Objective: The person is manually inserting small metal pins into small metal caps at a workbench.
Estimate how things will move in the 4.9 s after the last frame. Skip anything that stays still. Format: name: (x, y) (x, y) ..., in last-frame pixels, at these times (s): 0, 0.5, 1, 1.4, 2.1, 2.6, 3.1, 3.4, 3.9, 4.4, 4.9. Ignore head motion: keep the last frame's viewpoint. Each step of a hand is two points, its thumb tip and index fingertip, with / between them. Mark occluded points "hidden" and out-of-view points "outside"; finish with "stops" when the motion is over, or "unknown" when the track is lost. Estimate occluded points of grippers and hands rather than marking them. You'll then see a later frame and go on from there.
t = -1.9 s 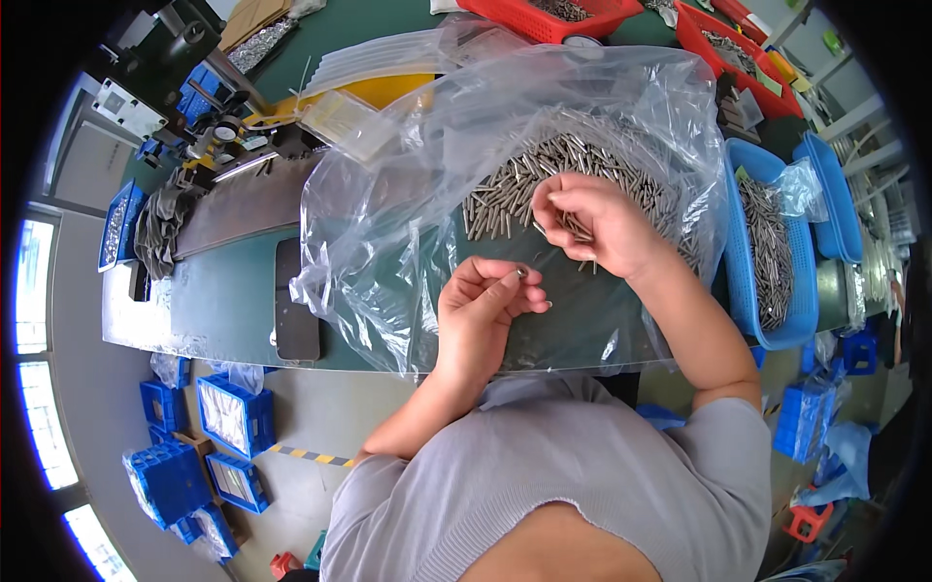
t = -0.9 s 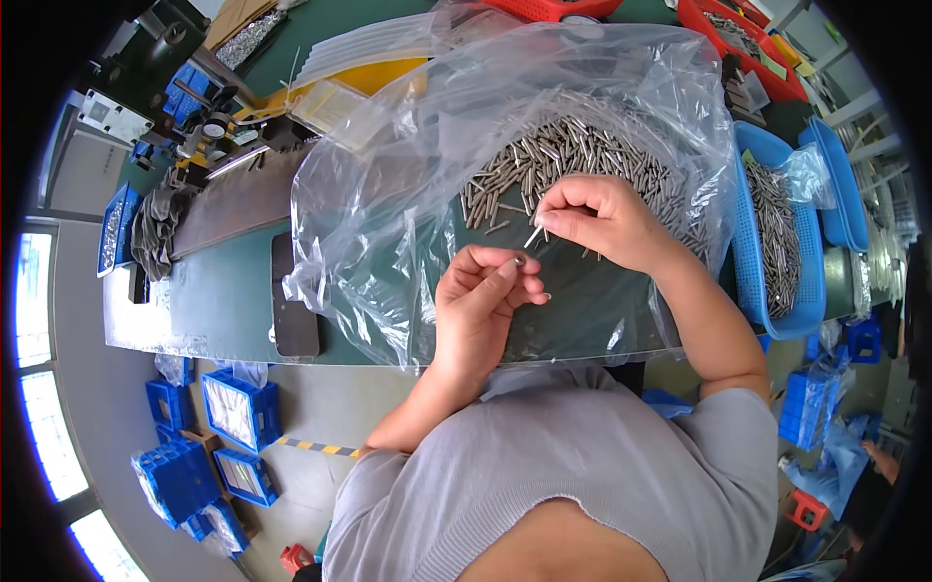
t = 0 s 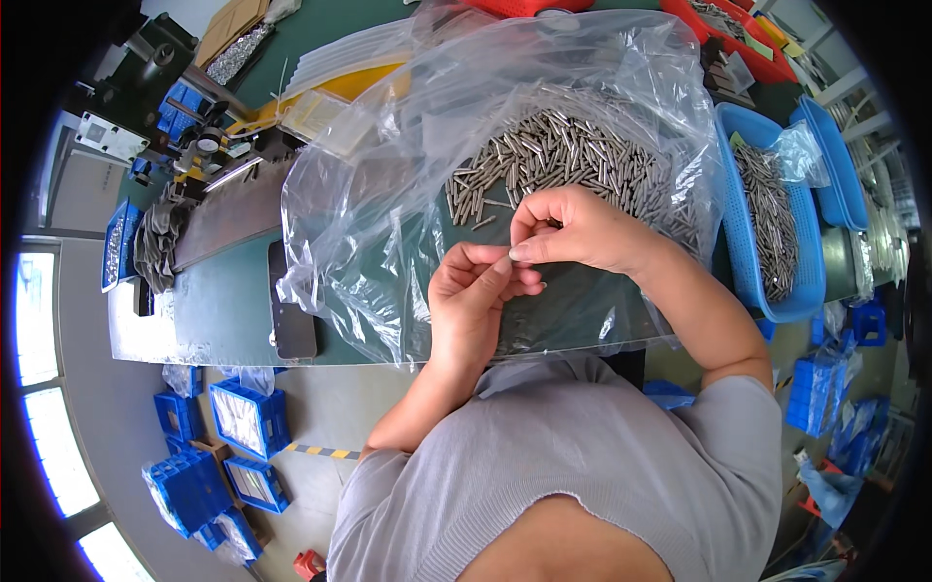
small metal pin: (514, 253) (621, 209) hidden hidden hidden hidden hidden hidden hidden hidden hidden
small metal pin: hidden hidden hidden (487, 223) (508, 249) (508, 255) (522, 208) hidden hidden hidden hidden
small metal pin: hidden hidden hidden hidden hidden hidden hidden hidden (509, 235) (506, 254) (557, 174)
right hand: (521, 253)/(523, 251) (647, 209)/(654, 197) (785, 164)/(784, 153) (523, 228)/(513, 214) (519, 233)/(532, 227) (516, 247)/(527, 238) (526, 201)/(531, 207) (499, 189)/(506, 186) (520, 215)/(515, 218) (514, 249)/(510, 247) (563, 152)/(547, 159)

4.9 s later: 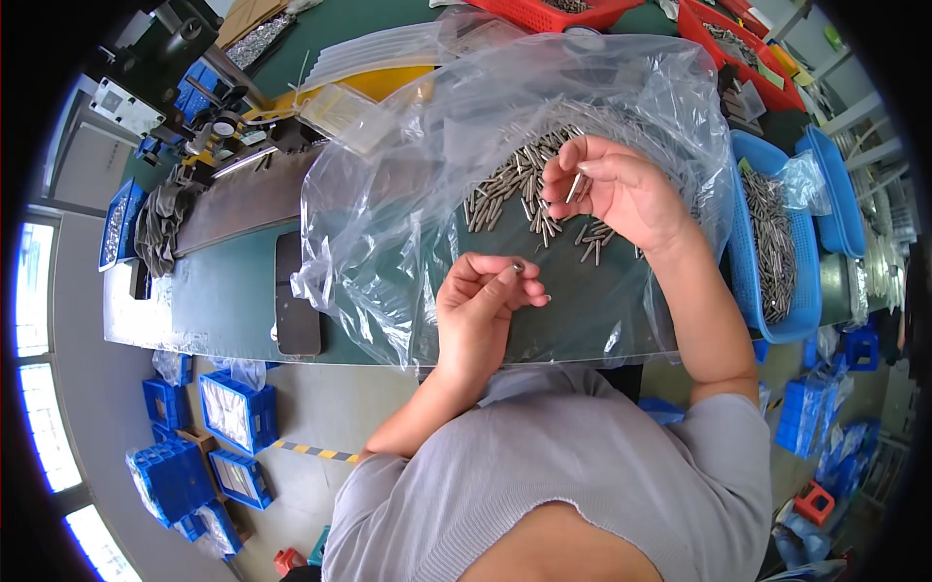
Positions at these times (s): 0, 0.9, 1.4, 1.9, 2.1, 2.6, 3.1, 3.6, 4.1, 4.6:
small metal pin: hidden (513, 217) (526, 247) (516, 263) (517, 258) hidden hidden hidden hidden hidden
right hand: (581, 167)/(565, 173) (529, 220)/(534, 213) (538, 227)/(545, 224) (521, 261)/(527, 256) (522, 251)/(527, 250) (535, 211)/(543, 202) (525, 222)/(528, 212) (530, 235)/(521, 235) (526, 240)/(517, 243) (523, 259)/(521, 261)

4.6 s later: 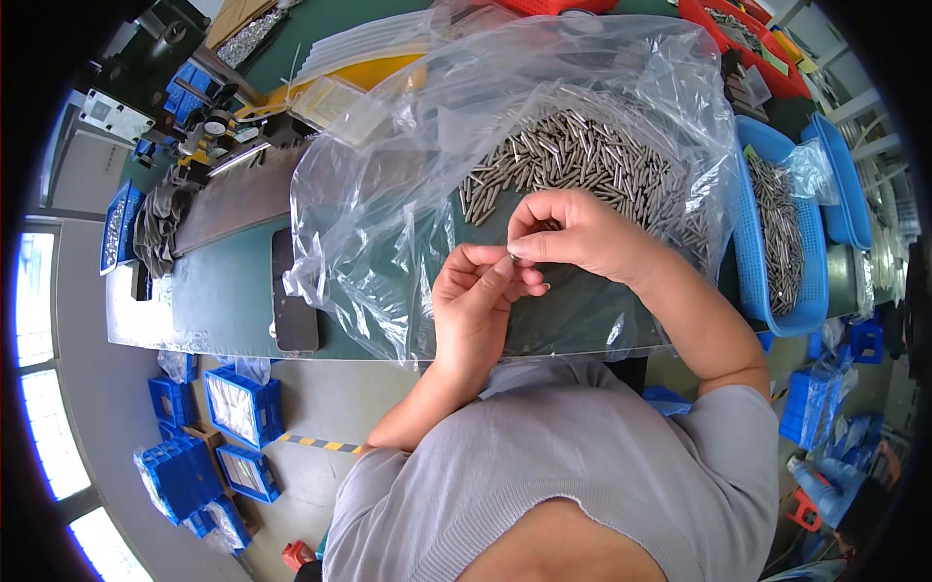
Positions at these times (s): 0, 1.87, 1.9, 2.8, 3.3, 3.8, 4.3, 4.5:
small metal pin: hidden (519, 249) (516, 254) (582, 181) hidden hidden hidden hidden
small metal pin: hidden hidden hidden (533, 223) (527, 226) (522, 219) (520, 253) (516, 257)
right hand: (521, 251)/(519, 252) (534, 234)/(539, 231) (532, 239)/(537, 234) (577, 154)/(565, 169) (541, 217)/(545, 208) (538, 215)/(541, 208) (535, 237)/(539, 231) (522, 251)/(528, 249)

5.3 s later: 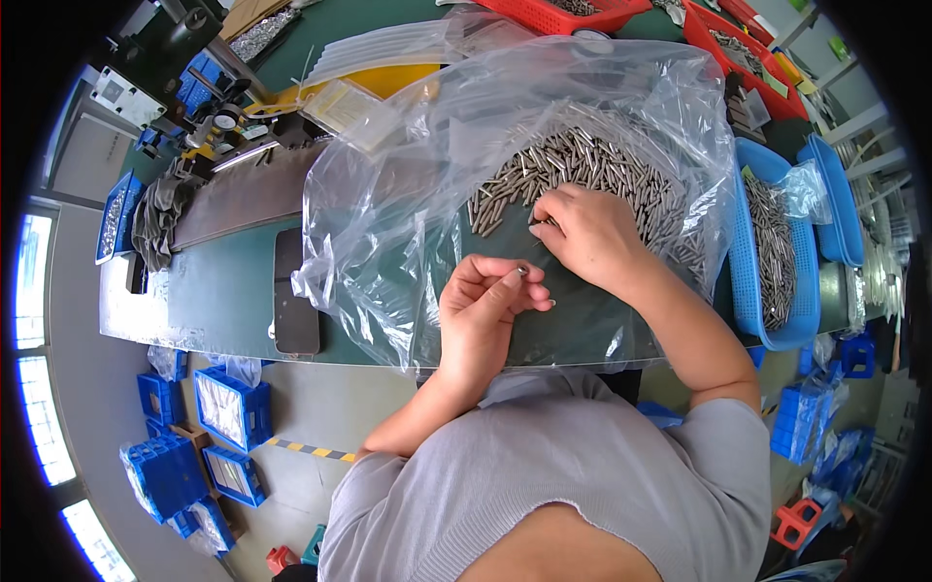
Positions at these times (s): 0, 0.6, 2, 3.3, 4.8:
right hand: (542, 229)/(551, 217) (537, 216)/(537, 213) (532, 241)/(527, 241) (539, 231)/(534, 232) (776, 202)/(783, 202)

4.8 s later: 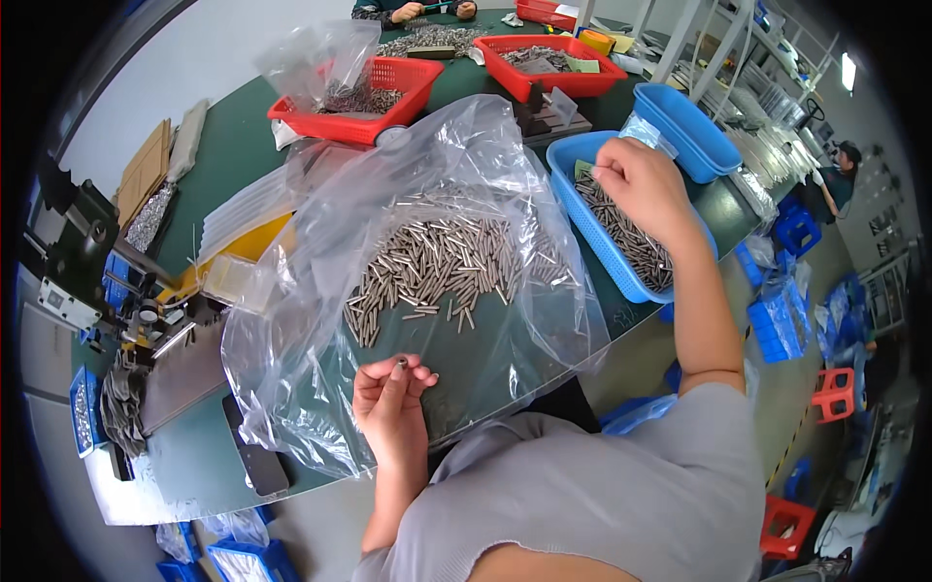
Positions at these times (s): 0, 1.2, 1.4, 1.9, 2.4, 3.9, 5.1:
small metal pin: hidden (408, 346) (408, 355) (424, 313) hidden hidden hidden
small metal pin: hidden hidden hidden hidden (425, 310) (409, 353) hidden
small metal pin: hidden hidden hidden hidden hidden (403, 324) (412, 342)
right hand: (602, 175)/(608, 171) (414, 330)/(412, 329) (415, 344)/(416, 343) (422, 288)/(419, 297) (439, 311)/(437, 298) (420, 342)/(414, 340) (420, 324)/(424, 321)

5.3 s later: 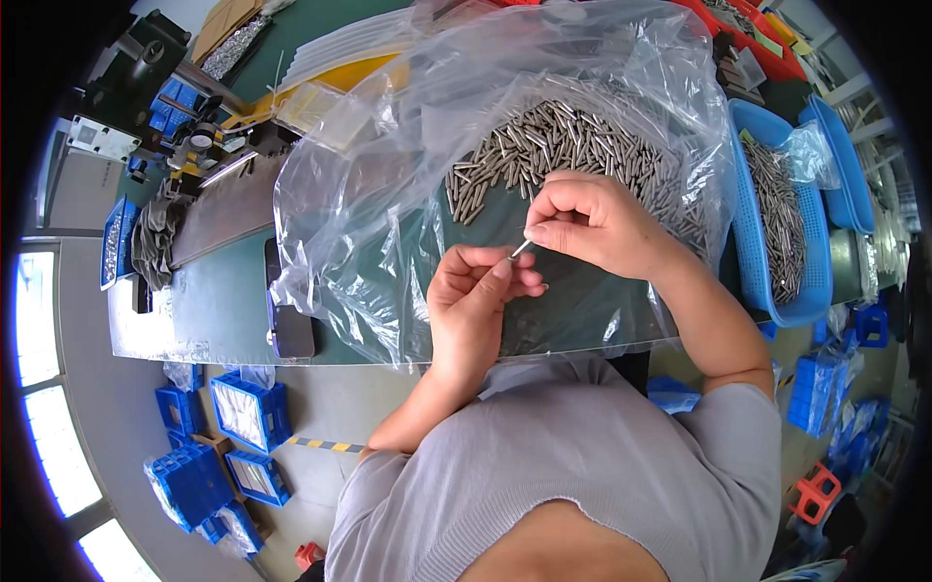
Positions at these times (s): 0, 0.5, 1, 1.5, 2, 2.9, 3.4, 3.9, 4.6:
small metal pin: hidden hidden (545, 210) (538, 228) (520, 259) hidden hidden hidden hidden
small metal pin: hidden hidden hidden hidden hidden hidden (525, 212) (521, 257) hidden
right hand: (537, 234)/(542, 230) (523, 258)/(528, 255) (566, 193)/(565, 194) (550, 213)/(558, 212) (531, 249)/(539, 247) (544, 198)/(552, 187) (544, 202)/(547, 202) (530, 240)/(539, 237) (538, 167)/(536, 181)

